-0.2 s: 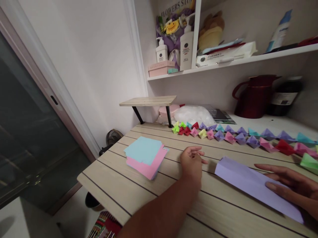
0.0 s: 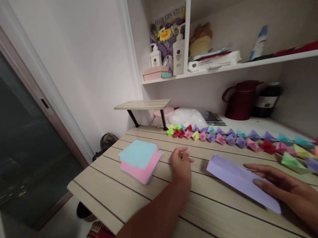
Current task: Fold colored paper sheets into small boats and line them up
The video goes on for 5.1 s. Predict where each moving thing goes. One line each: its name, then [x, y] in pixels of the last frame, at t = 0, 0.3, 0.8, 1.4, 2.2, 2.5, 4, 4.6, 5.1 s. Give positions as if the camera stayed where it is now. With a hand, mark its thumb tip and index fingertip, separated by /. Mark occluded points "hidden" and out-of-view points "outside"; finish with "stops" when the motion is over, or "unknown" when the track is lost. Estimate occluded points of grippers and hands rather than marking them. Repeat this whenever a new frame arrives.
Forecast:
purple paper sheet: [241, 182] [242, 162] [257, 173] [249, 170] [240, 169] [255, 192] [248, 189] [259, 191] [251, 195]
left hand: [187, 155]/[189, 149] [198, 165]/[208, 143] [244, 176]/[267, 184] [239, 171]/[228, 151] [225, 167]/[235, 169] [239, 195]/[248, 191] [260, 222]/[270, 207] [261, 216]/[274, 212] [266, 226]/[264, 215]
right hand: [256, 180]/[249, 168] [267, 169]/[256, 161] [268, 172]/[258, 167] [269, 170]/[260, 165] [257, 185]/[254, 157] [277, 196]/[265, 197] [258, 191]/[268, 189] [284, 177]/[286, 186] [264, 190]/[267, 186]

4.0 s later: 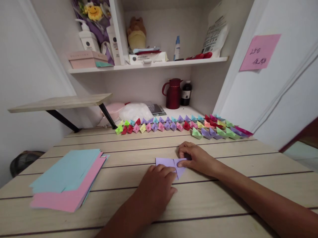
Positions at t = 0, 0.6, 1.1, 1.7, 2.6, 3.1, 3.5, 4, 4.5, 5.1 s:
purple paper sheet: [172, 167] [176, 166] [174, 170] [172, 167] [175, 159] [179, 159] [170, 164] [191, 175] [186, 172] [175, 164]
left hand: [177, 190]/[182, 175] [177, 186]/[184, 178] [179, 193]/[179, 183] [175, 179]/[175, 177] [174, 177]/[177, 160] [165, 163]/[171, 166] [163, 156]/[162, 159] [161, 165]/[169, 164] [178, 185]/[181, 171] [174, 188]/[172, 167]
right hand: [178, 165]/[182, 161] [189, 149]/[191, 154] [181, 162]/[183, 157] [182, 157]/[182, 152] [179, 158]/[188, 162] [184, 146]/[181, 156] [182, 167]/[166, 148] [182, 165]/[191, 172] [182, 161]/[179, 162] [187, 164]/[176, 157]

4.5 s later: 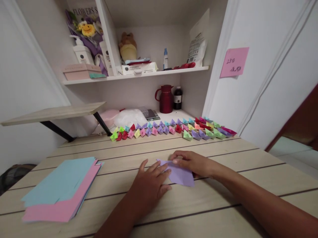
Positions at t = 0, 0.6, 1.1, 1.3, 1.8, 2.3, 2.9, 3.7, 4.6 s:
purple paper sheet: [177, 174] [167, 167] [166, 168] [164, 168] [165, 167] [166, 167] [165, 168] [163, 151] [162, 151]
left hand: [170, 186]/[173, 173] [167, 190]/[165, 170] [170, 196]/[169, 175] [169, 196]/[169, 175] [169, 195]/[170, 175] [167, 195]/[171, 175] [171, 198]/[172, 177] [153, 159]/[146, 157] [161, 162]/[156, 155]
right hand: [173, 163]/[171, 164] [177, 166]/[167, 160] [172, 165]/[171, 164] [168, 163]/[173, 162] [174, 156]/[175, 153] [177, 160]/[175, 153] [168, 169]/[169, 163] [164, 152]/[171, 155] [165, 153]/[170, 157]

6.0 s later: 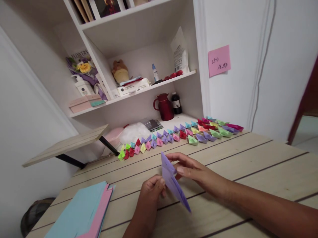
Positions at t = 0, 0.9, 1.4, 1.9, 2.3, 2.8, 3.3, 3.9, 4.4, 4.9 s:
purple paper sheet: [172, 180] [182, 193] [182, 193] [180, 188] [176, 184] [173, 180] [182, 194] [181, 192] [183, 190] [181, 187]
left hand: [164, 179]/[163, 194] [173, 184]/[169, 200] [172, 184]/[171, 201] [170, 183]/[168, 200] [167, 181]/[166, 197] [164, 179]/[164, 193] [171, 184]/[170, 200] [172, 183]/[170, 198] [172, 183]/[171, 197] [170, 182]/[168, 197]
right hand: [178, 170]/[167, 158] [179, 172]/[170, 157] [181, 174]/[170, 156] [181, 173]/[171, 157] [183, 186]/[167, 159] [182, 188]/[167, 156] [180, 174]/[170, 151] [182, 178]/[171, 150] [183, 177]/[170, 151] [182, 174]/[170, 155]

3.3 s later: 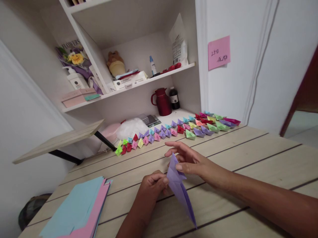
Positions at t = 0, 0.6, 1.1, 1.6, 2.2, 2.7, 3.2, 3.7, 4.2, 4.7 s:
purple paper sheet: [179, 186] [178, 185] [180, 183] [178, 180] [177, 179] [174, 175] [183, 183] [182, 187] [186, 188] [181, 186]
left hand: [168, 178]/[166, 193] [169, 177]/[167, 191] [169, 177]/[168, 190] [167, 176]/[165, 190] [166, 176]/[163, 191] [163, 173]/[161, 188] [170, 177]/[173, 188] [165, 181]/[167, 174] [168, 187]/[179, 186] [171, 187]/[178, 184]
right hand: [177, 167]/[168, 145] [180, 171]/[168, 144] [180, 170]/[167, 145] [179, 168]/[167, 149] [177, 172]/[169, 144] [177, 175]/[171, 174] [182, 180]/[168, 165] [192, 179]/[184, 176] [199, 181]/[182, 185] [183, 184]/[179, 186]

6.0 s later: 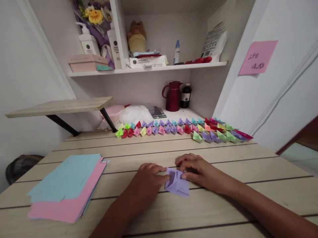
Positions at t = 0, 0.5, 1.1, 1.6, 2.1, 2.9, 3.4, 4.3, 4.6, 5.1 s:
purple paper sheet: [177, 182] [176, 181] [179, 184] [179, 185] [178, 187] [174, 182] [174, 168] [171, 168] [170, 172] [173, 169]
left hand: [164, 181]/[174, 179] [161, 181]/[168, 175] [171, 190]/[175, 190] [170, 182]/[176, 180] [175, 197]/[167, 180] [170, 178]/[166, 183] [172, 170]/[164, 177] [153, 161]/[154, 151] [167, 177]/[171, 170] [166, 172]/[167, 178]
right hand: [182, 177]/[183, 176] [176, 173]/[181, 174] [179, 172]/[179, 166] [176, 174]/[178, 168] [176, 184]/[173, 169] [174, 173]/[169, 161] [173, 173]/[174, 171] [179, 167]/[177, 172] [176, 174]/[174, 177] [180, 171]/[180, 170]

